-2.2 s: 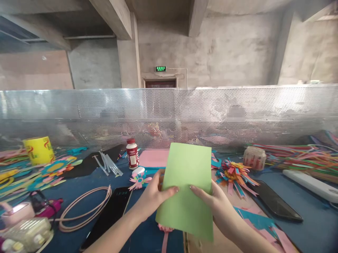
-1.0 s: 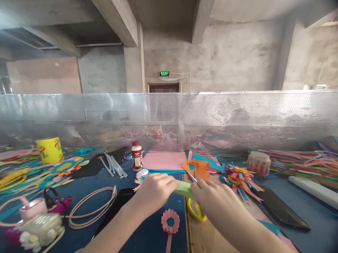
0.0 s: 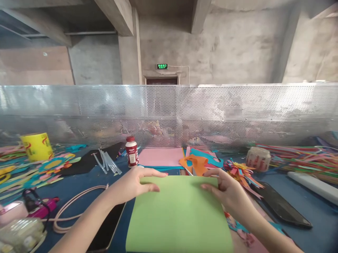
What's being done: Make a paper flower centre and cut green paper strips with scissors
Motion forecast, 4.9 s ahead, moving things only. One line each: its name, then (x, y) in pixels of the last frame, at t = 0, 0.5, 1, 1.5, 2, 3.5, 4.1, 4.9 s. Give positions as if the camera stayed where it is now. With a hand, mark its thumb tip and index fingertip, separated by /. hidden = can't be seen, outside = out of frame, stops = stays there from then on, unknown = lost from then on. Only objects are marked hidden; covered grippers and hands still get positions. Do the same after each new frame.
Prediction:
light green paper sheet: (178, 212) (179, 215) (179, 215) (181, 217) (177, 232) outside (170, 241) (183, 233)
left hand: (161, 189)/(167, 176) (161, 187)/(167, 176) (161, 188)/(168, 177) (162, 189)/(166, 178) (162, 207)/(165, 196) (112, 244)/(137, 235) (159, 205)/(166, 193) (169, 210)/(174, 195)
right hand: (202, 184)/(205, 179) (202, 184)/(205, 181) (202, 185)/(205, 182) (202, 184)/(206, 182) (199, 203)/(205, 200) (159, 229)/(155, 206) (182, 204)/(185, 212) (210, 207)/(207, 201)

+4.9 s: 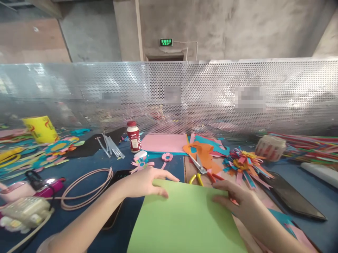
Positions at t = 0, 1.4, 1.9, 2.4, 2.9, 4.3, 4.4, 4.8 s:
light green paper sheet: (185, 219) (195, 216) (197, 217) (196, 215) (196, 215) (192, 247) (192, 247) outside
left hand: (172, 198)/(177, 182) (169, 181)/(173, 173) (169, 182)/(173, 171) (169, 183)/(174, 171) (171, 180)/(173, 171) (160, 202)/(181, 203) (163, 206)/(180, 211) (167, 217)/(181, 210)
right hand: (215, 196)/(211, 189) (222, 186)/(218, 181) (222, 186)/(220, 178) (222, 186)/(219, 179) (223, 184)/(221, 182) (221, 206)/(217, 212) unknown

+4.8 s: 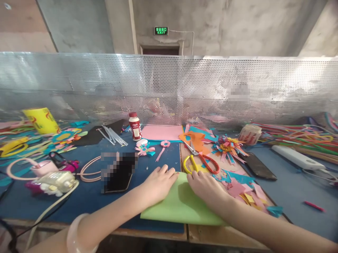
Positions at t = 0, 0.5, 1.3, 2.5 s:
light green paper sheet: (182, 202) (189, 196) (189, 195) (179, 199)
right hand: (197, 179)/(192, 183) (176, 202)/(175, 206) (160, 222)/(163, 225) (182, 196)/(198, 214)

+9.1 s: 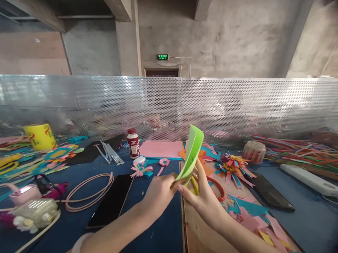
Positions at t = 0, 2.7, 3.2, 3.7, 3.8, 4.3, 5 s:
light green paper sheet: (191, 155) (198, 171) (252, 192) (196, 125) (183, 109) (177, 109) (191, 115)
scissors with yellow and red handles: (206, 182) hidden hidden hidden (197, 171) (192, 176) (195, 178)
left hand: (182, 180)/(179, 186) (179, 170)/(184, 168) (195, 173)/(198, 170) (154, 124)/(153, 123) (146, 116)/(143, 116) (142, 118)/(140, 117) (151, 123)/(149, 125)

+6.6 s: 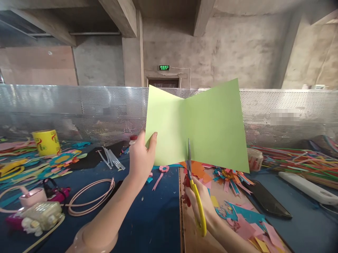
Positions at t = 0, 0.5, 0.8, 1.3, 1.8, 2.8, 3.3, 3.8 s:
light green paper sheet: (192, 129) (192, 131) (192, 132) (192, 131) (192, 132) (198, 135) (197, 136) (202, 140)
left hand: (157, 134)/(155, 133) (158, 136)/(156, 135) (159, 137)/(157, 137) (158, 137)/(157, 136) (159, 138)/(157, 136) (164, 142)/(163, 142) (164, 142)/(163, 141) (168, 144)/(167, 140)

